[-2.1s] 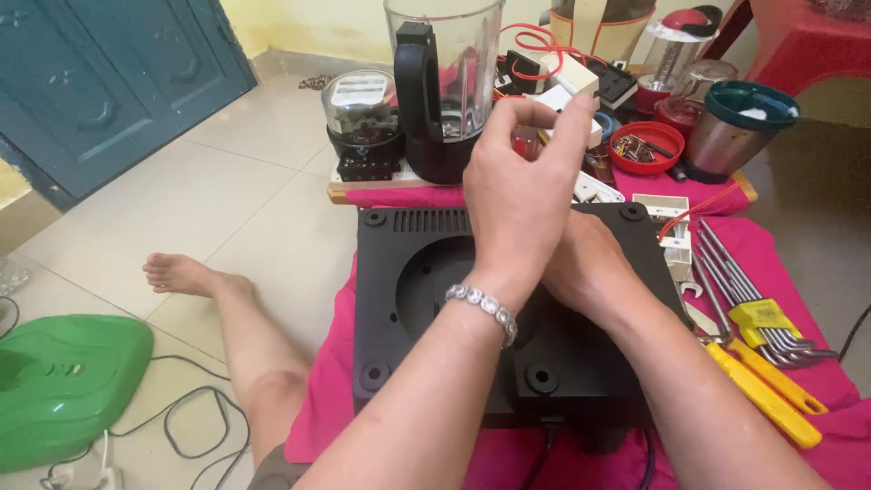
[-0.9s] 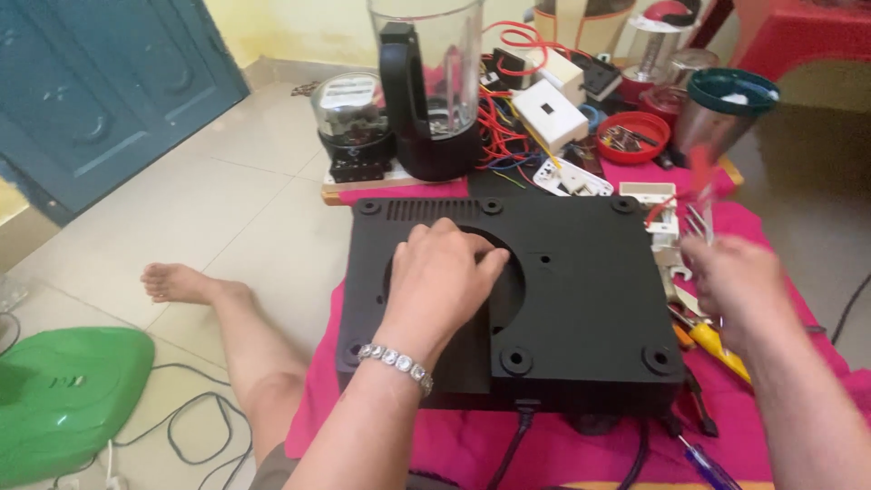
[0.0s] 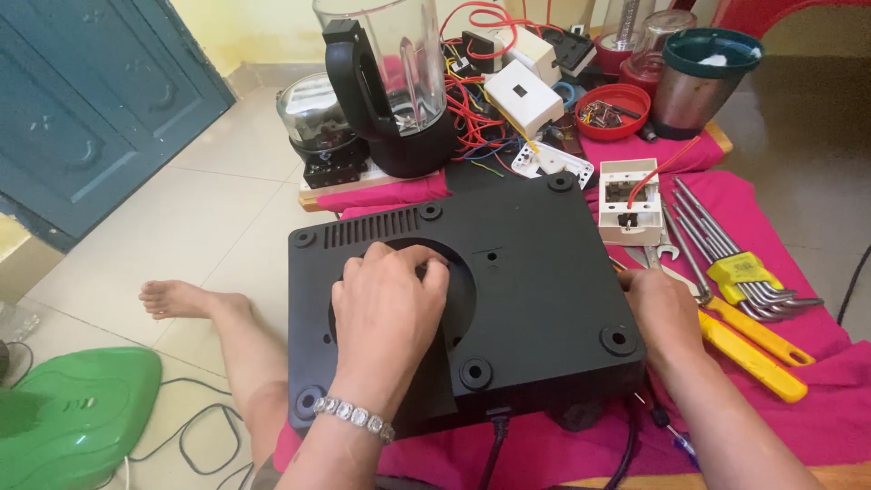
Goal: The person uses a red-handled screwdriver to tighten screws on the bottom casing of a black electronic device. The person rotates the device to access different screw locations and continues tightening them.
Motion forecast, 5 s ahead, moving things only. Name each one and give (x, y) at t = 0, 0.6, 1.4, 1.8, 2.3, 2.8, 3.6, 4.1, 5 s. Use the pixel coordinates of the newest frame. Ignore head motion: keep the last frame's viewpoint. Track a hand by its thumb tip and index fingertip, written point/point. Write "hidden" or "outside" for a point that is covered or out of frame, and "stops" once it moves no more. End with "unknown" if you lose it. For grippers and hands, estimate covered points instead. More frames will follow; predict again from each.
red-handled screwdriver: (621, 267) (590, 229) (515, 136) (656, 111) (664, 124) (641, 117) (479, 109) (399, 124) (365, 156)
black electronic device: (460, 297) (462, 308) (460, 318) stops
small silver screw: hidden hidden hidden (465, 215) (464, 216) (443, 219) (358, 246) (350, 267) (348, 293)
left hand: (427, 266)/(441, 271) (431, 267)/(438, 271) (485, 208)/(512, 203) (448, 219)/(464, 207) (446, 221)/(467, 210) (428, 224)/(445, 215) (359, 261)/(360, 242) (359, 276)/(354, 267) (327, 260)/(333, 248)
right hand: (611, 292)/(608, 298) (616, 285)/(614, 293) (513, 207)/(508, 215) (597, 130)/(564, 140) (598, 135)/(564, 149) (561, 142)/(536, 149) (415, 168)/(402, 157) (369, 197)/(369, 171) (350, 222)/(345, 191)

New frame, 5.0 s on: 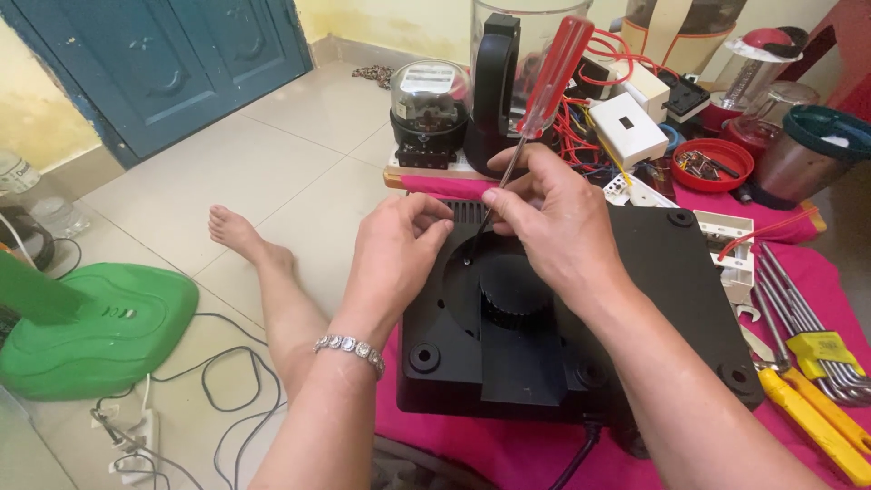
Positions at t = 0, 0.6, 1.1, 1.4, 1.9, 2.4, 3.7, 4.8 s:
red-handled screwdriver: (525, 136) (511, 156) (496, 175) (492, 183) (489, 188) (488, 190) (479, 173) (473, 170)
left hand: (443, 227)/(448, 217) (443, 228)/(449, 217) (443, 226)/(448, 218) (444, 228)/(449, 220) (445, 229)/(450, 221) (446, 227)/(453, 220) (479, 215)/(473, 201) (482, 207)/(477, 197)
right hand: (490, 195)/(492, 165) (487, 214)/(483, 184) (480, 230)/(474, 204) (474, 232)/(471, 215) (477, 242)/(475, 228) (475, 243)/(480, 237) (473, 192)/(465, 154) (479, 176)/(462, 143)

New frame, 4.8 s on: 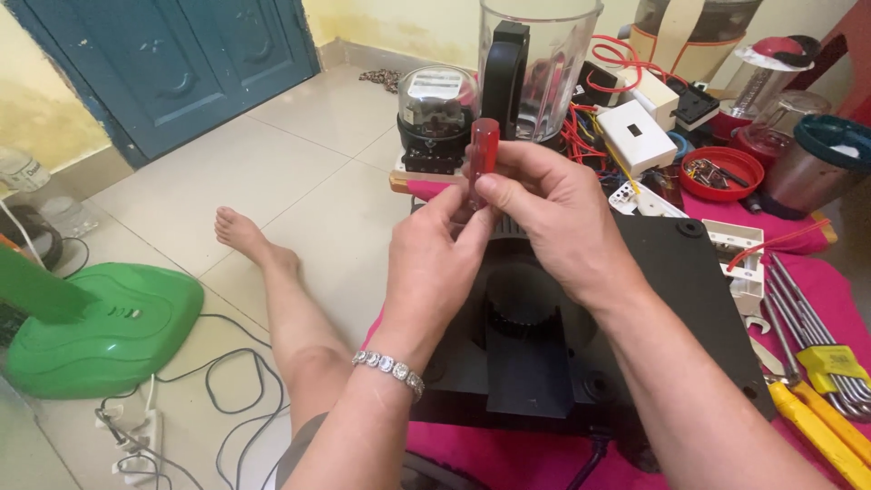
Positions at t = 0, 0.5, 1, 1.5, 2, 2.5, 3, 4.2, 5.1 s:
red-handled screwdriver: (480, 177) (495, 169) (496, 164) (493, 175) (490, 172) (497, 168) (500, 169) (503, 171) (507, 165)
left hand: (489, 215)/(485, 204) (491, 205)/(495, 190) (490, 205)/(494, 187) (489, 213)/(494, 212) (488, 207)/(499, 193) (496, 209)/(498, 196) (499, 207)/(496, 199) (497, 211)/(509, 197) (497, 210)/(500, 187)
right hand: (487, 184)/(471, 150) (484, 187)/(482, 159) (494, 180)/(490, 148) (475, 190)/(465, 156) (484, 187)/(479, 148) (493, 184)/(478, 141) (484, 183)/(491, 152) (498, 185)/(485, 149) (490, 180)/(496, 148)

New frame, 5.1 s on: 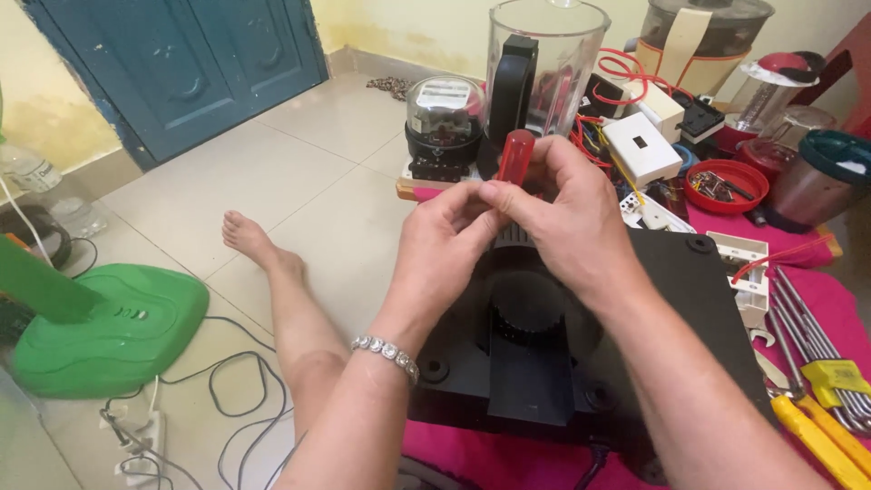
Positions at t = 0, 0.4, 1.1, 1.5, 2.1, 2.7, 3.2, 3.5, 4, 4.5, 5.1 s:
red-handled screwdriver: (510, 177) (507, 181) (504, 188) (503, 187) (497, 186) (500, 187) (502, 180) (506, 182) (737, 237) (764, 388) (795, 372)
black electronic device: (582, 335) (582, 335) (582, 335) (582, 335) (582, 335) (582, 335) (582, 335) (582, 335) (578, 329) (578, 325) (587, 273)
left hand: (500, 221)/(503, 198) (489, 215)/(507, 209) (492, 223)/(506, 217) (500, 227)/(493, 211) (492, 220)/(492, 207) (499, 224)/(505, 222) (502, 222)/(516, 207) (470, 249)/(428, 196) (456, 258)/(444, 240) (436, 249)/(430, 238) (442, 217)/(446, 209)
right hand: (494, 192)/(500, 160) (486, 194)/(507, 183) (484, 202)/(499, 186) (481, 199)/(500, 185) (495, 200)/(483, 168) (472, 200)/(498, 184) (481, 193)/(495, 168) (479, 187)/(501, 165) (809, 165)/(780, 170) (734, 317)/(716, 338) (756, 252)/(731, 272)

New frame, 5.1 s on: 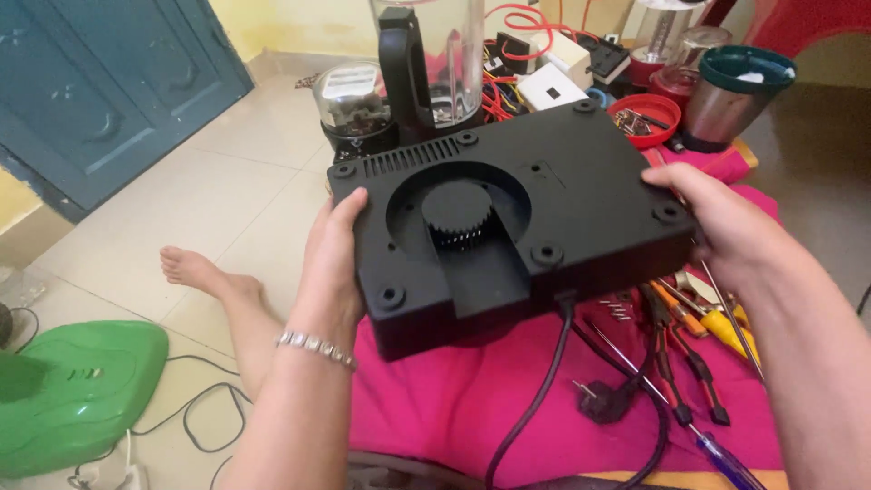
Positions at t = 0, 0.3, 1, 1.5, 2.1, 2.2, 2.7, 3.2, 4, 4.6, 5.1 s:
red-handled screwdriver: (710, 279) (697, 287) (690, 301) (701, 353) (713, 405) (715, 386) (728, 258) (704, 198) (723, 193) (692, 162) (563, 103)
black electronic device: (506, 225) (506, 240) (510, 253) (496, 251) (509, 255) stops
small silver screw: hidden hidden hidden hidden hidden hidden (664, 225) (580, 212) (542, 214) (512, 229) (437, 223)
left hand: (355, 197)/(365, 190) (360, 210)/(372, 206) (346, 191)/(354, 195) (333, 200)/(341, 203) (351, 186)/(352, 188) (354, 186)/(356, 187) (490, 170)/(490, 169) (569, 220)/(579, 219) (529, 224)/(537, 222) (497, 239)/(500, 231) (436, 238)/(441, 220)
right hand: (661, 175)/(644, 199) (643, 186)/(627, 213) (635, 202)/(618, 228) (639, 304)/(647, 295) (635, 304)/(646, 300) (666, 300)/(656, 298) (687, 216)/(673, 223) (694, 126)/(648, 148) (764, 149)/(721, 177) (707, 127)/(693, 129) (560, 109)/(549, 71)

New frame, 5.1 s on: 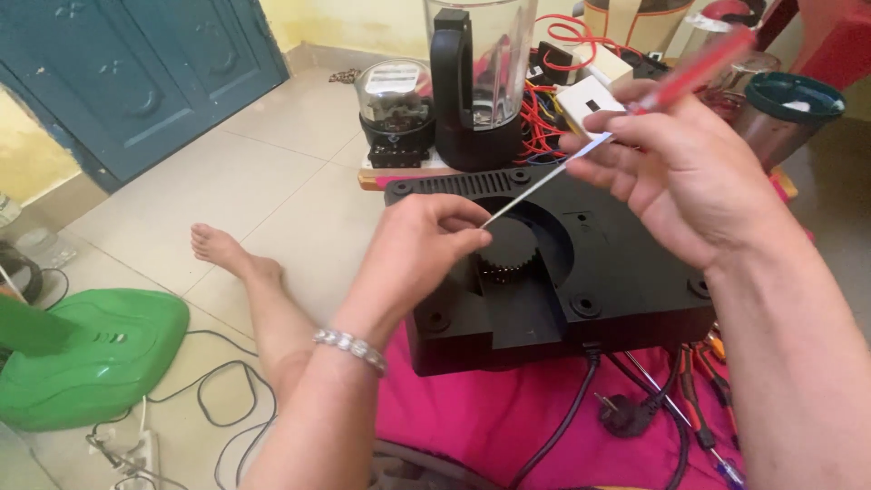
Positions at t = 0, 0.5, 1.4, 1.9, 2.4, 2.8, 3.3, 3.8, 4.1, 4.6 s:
red-handled screwdriver: (626, 118) (544, 116) (494, 130) (497, 154) (481, 201) (479, 224) (480, 233) (476, 227) (472, 225) (472, 214)
small silver screw: (483, 227) (469, 254) (466, 289) hidden hidden hidden hidden hidden hidden hidden
left hand: (480, 242)/(485, 224) (460, 272)/(476, 249) (441, 272)/(469, 244) (436, 255)/(456, 234) (434, 247)/(455, 228) (435, 245)/(454, 228) (436, 246)/(453, 229) (450, 273)/(471, 247) (473, 270)/(462, 270) (472, 276)/(463, 270)
right hand: (624, 124)/(614, 85) (546, 120)/(530, 68) (494, 147)/(466, 89) (498, 173)/(475, 120) (484, 219)/(458, 173) (483, 239)/(458, 192) (482, 245)/(457, 203) (479, 251)/(477, 221) (470, 246)/(486, 228) (458, 230)/(473, 207)

